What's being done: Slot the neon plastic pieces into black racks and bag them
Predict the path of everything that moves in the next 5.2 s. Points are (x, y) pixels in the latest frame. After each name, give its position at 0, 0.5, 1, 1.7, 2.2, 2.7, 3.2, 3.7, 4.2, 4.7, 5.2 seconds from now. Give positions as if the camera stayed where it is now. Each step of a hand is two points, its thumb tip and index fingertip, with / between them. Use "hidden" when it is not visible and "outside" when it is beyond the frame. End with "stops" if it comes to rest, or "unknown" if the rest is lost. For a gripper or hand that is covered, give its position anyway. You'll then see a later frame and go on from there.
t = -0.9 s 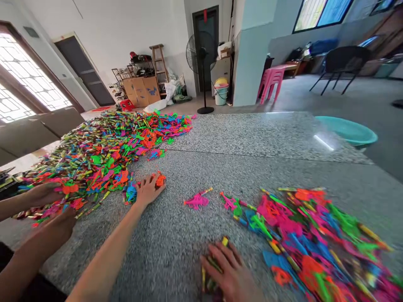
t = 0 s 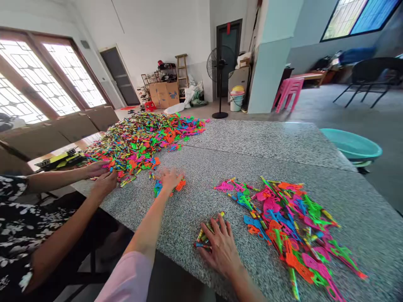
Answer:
pile of neon toys with foil tubes: (290, 222) (290, 222) (290, 222) (274, 200) (257, 187) stops
bunch of small foil tubes: (208, 234) (208, 234) (216, 247) (224, 252) (220, 245) (247, 256) (253, 269) (253, 272) (261, 268) (276, 276) (275, 279)
small heap of neon plastic pieces: (169, 185) (182, 191) (201, 226) (200, 225) (206, 224) (228, 242) (229, 242) (232, 242) (235, 243) (233, 240) (231, 234)
left hand: (185, 172)/(177, 167) (186, 185)/(184, 178) (202, 207)/(201, 200) (199, 205)/(197, 192) (210, 210)/(210, 199) (236, 228)/(235, 215) (224, 220)/(225, 204) (225, 283)/(220, 233) (245, 278)/(226, 231) (242, 281)/(232, 252) (253, 301)/(251, 280)
right hand: (201, 248)/(201, 226) (201, 246)/(200, 223) (211, 263)/(213, 235) (248, 208)/(258, 195) (203, 284)/(202, 237) (235, 284)/(228, 258) (247, 258)/(249, 233) (251, 252)/(250, 231) (263, 296)/(262, 279) outside/(309, 299) (269, 298)/outside

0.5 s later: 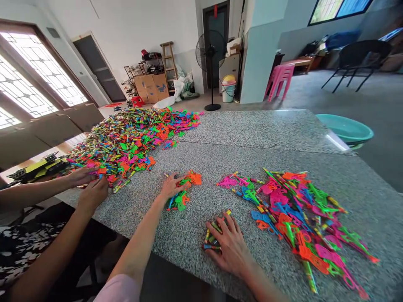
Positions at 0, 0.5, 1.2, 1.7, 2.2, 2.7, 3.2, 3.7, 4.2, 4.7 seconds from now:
pile of neon toys with foil tubes: (296, 214) (296, 214) (278, 192) (260, 180) stops
bunch of small foil tubes: (214, 235) (224, 248) (234, 252) (229, 246) (258, 254) (267, 269) (270, 274) (275, 268) (292, 275) (291, 277)
small heap of neon plastic pieces: (182, 192) (208, 229) (206, 227) (212, 226) (238, 244) (240, 244) (243, 244) (247, 244) (244, 241) (241, 235)
left hand: (185, 185)/(182, 178) (206, 207)/(203, 200) (202, 205)/(198, 191) (214, 210)/(213, 198) (244, 227)/(241, 212) (231, 219)/(230, 202) (239, 286)/(228, 234) (260, 279)/(236, 232) (258, 284)/(244, 254) outside/(267, 281)
right hand: (209, 250)/(206, 225) (222, 268)/(221, 237) (254, 203)/(262, 189) (217, 293)/(210, 241) (250, 287)/(240, 260) (260, 258)/(260, 231) (265, 253)/(261, 229) (280, 296)/(277, 277) outside/(329, 295) (287, 297)/(295, 301)

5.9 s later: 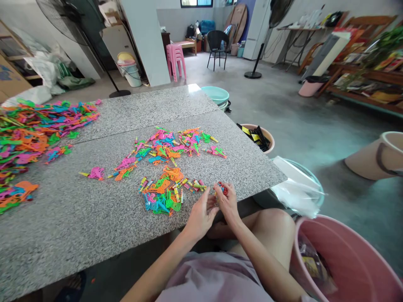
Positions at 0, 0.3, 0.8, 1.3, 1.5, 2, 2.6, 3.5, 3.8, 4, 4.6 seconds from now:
bunch of small foil tubes: (222, 190) (201, 185) (214, 176) (198, 181) (207, 175) (204, 191) (213, 186) (226, 178) (234, 179) (226, 174) (223, 174)
small heap of neon plastic pieces: (163, 193) (163, 193) (163, 193) (163, 193) (163, 193) (163, 193) (171, 200) (172, 192) stops
left hand: (212, 205)/(213, 190) (185, 192)/(191, 185) (187, 187)/(189, 189) (189, 188)/(188, 193) (194, 186)/(194, 190) (200, 193)/(203, 193) (174, 184)/(172, 175) (206, 195)/(211, 186) (213, 184)/(215, 186) (215, 177)/(218, 177) (220, 178)/(222, 170)
right hand: (215, 183)/(216, 187) (203, 186)/(201, 185) (212, 180)/(214, 180) (199, 185)/(200, 180) (196, 177)/(199, 180) (207, 193)/(200, 193) unknown

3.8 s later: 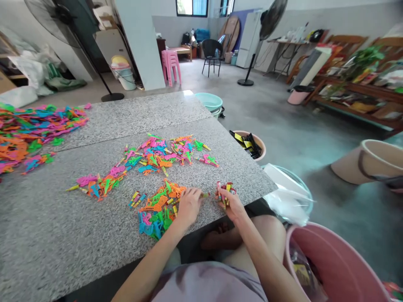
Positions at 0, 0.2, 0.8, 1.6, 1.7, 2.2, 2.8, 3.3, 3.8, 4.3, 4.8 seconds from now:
bunch of small foil tubes: (225, 191) (218, 186) (215, 186) (211, 186) (212, 188) (219, 199) (220, 200) (217, 206) (214, 211) (212, 211) (209, 214)
orange plastic toy gun: hidden hidden hidden (195, 190) (196, 189) (192, 189) (196, 193) (195, 199) (193, 203) (192, 202) (189, 205)
left hand: (205, 196)/(207, 197) (207, 189)/(210, 188) (212, 190)/(214, 181) (187, 192)/(196, 186) (192, 194)/(198, 185) (199, 194)/(188, 182) (202, 197)/(200, 194) (202, 204)/(199, 201) (199, 209)/(197, 206) (198, 209)/(196, 208) (197, 213)/(195, 211)
right hand: (216, 188)/(217, 190) (211, 185)/(211, 186) (204, 191)/(201, 191) (200, 187)/(202, 189) (200, 187)/(203, 188) (207, 199)/(210, 193) (208, 203)/(210, 202) (206, 210)/(207, 209) (204, 216)/(204, 215) (204, 217)/(202, 215) (201, 220)/(198, 215)

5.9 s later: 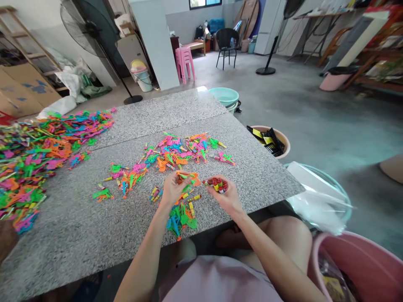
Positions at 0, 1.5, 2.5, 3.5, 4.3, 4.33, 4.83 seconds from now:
bunch of small foil tubes: (218, 185) (216, 191) (216, 193) (225, 203) (224, 200) (225, 199) (225, 204)
orange and green plastic toy guns: (188, 178) (194, 185) (189, 192) (195, 209) (194, 196) (194, 194) (197, 187)
left hand: (195, 178)/(187, 175) (198, 183)/(195, 183) (194, 196)/(192, 192) (208, 210)/(207, 213) (208, 200)/(199, 189) (208, 197)/(197, 187) (203, 187)/(199, 190)
right hand: (206, 187)/(208, 183) (217, 190)/(207, 183) (204, 196)/(207, 192) (210, 211)/(212, 212) (208, 204)/(210, 204) (208, 203)/(210, 204) (209, 200)/(211, 202)

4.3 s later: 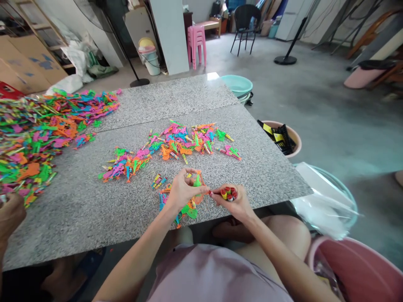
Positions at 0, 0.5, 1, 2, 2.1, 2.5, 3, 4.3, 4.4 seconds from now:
bunch of small foil tubes: (229, 194) (228, 198) (225, 196) (213, 186) (217, 188) (226, 198) (229, 196) (221, 147) (213, 160)
orange and green plastic toy guns: (197, 185) (201, 179) (202, 175) hidden hidden hidden hidden hidden hidden
left hand: (212, 190)/(201, 178) (208, 179)/(203, 182) (202, 180)/(199, 180) (203, 196)/(195, 182) (197, 189)/(198, 181) (197, 187)/(192, 186) (199, 187)/(193, 187) (180, 193)/(173, 184) (180, 193)/(176, 185)
right hand: (211, 196)/(213, 196) (212, 192)/(214, 195) (211, 189)/(212, 190) (198, 188)/(199, 185) (202, 189)/(203, 187) (212, 195)/(212, 194) (211, 195)/(212, 198) (210, 144)/(213, 147) (203, 158)/(204, 160)

